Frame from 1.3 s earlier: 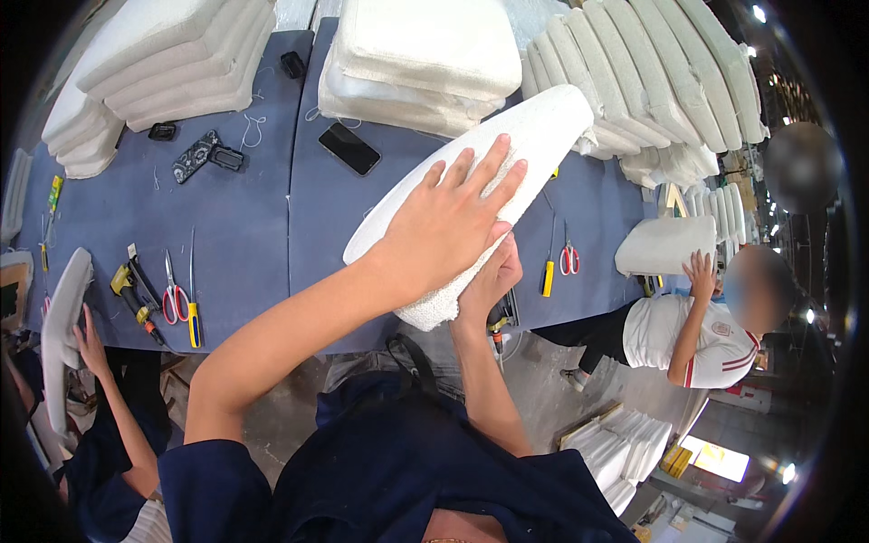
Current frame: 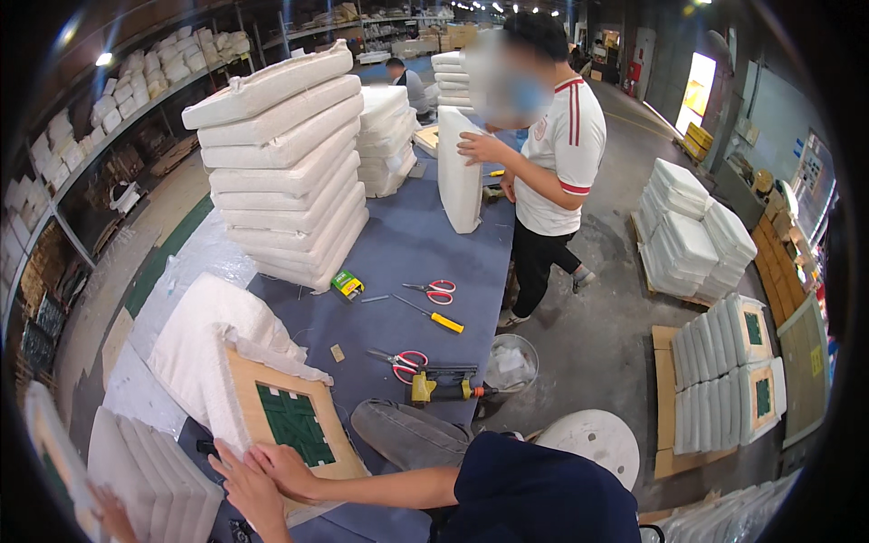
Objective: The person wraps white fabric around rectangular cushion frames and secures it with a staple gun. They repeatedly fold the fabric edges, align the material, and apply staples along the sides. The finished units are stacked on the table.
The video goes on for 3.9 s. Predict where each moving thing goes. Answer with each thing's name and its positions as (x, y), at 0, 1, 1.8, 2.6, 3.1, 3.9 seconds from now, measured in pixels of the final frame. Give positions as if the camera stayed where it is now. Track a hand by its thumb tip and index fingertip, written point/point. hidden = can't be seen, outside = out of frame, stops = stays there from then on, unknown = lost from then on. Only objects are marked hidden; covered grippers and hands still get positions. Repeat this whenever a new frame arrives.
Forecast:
white fabric-covered wooden cushion frame: (282, 421) (279, 429) (272, 434) (258, 449) (256, 446) (252, 446)
yellow and black staple gun: (441, 386) (439, 385) (304, 417) (276, 442) (278, 460) (303, 464)
left hand: (245, 457)/(216, 444) (240, 469)/(207, 449) (242, 469)/(205, 451) (248, 461)/(210, 450) (255, 478)/(212, 452) (258, 484)/(225, 475)
right hand: (253, 451)/(260, 459) (439, 399)/(424, 372) (310, 435)/(301, 413) (288, 451)/(282, 438) (291, 473)/(282, 461) (308, 479)/(305, 469)

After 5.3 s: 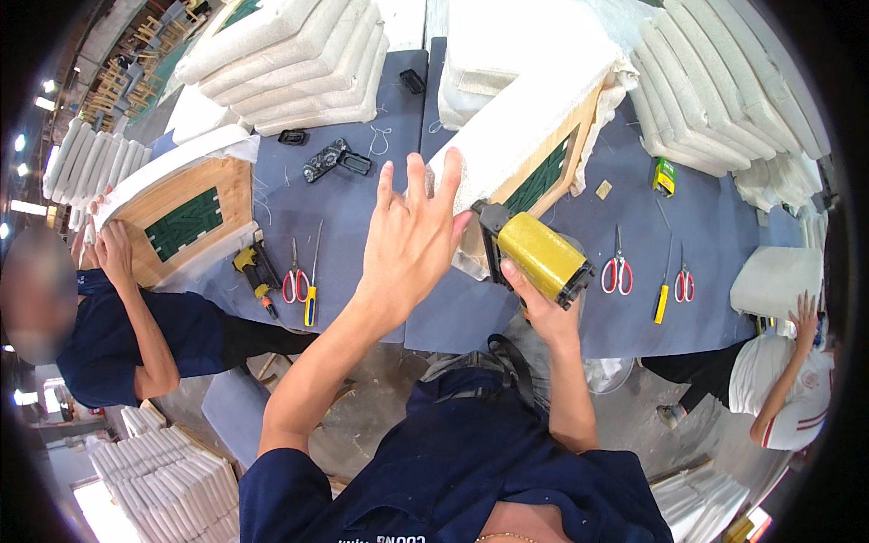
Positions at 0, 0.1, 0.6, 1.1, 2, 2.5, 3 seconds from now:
white fabric-covered wooden cushion frame: (523, 156) (524, 154) (538, 153) (570, 195) (580, 222) (586, 221) (588, 201)
yellow and black staple gun: (532, 255) (530, 259) (527, 293) (628, 303) stops
left hand: (454, 212)/(446, 152) (453, 221)/(452, 154) (455, 242)/(471, 163) (520, 301)/(535, 288) (549, 338)/(566, 330) (556, 334)/(569, 328) (554, 271)/(563, 237)
right hand: (504, 262)/(510, 252) (504, 269)/(509, 257) (496, 304)/(501, 291) (620, 317)/(630, 300) (666, 204)/(685, 147) (635, 147)/(634, 138) (649, 92)/(644, 86)

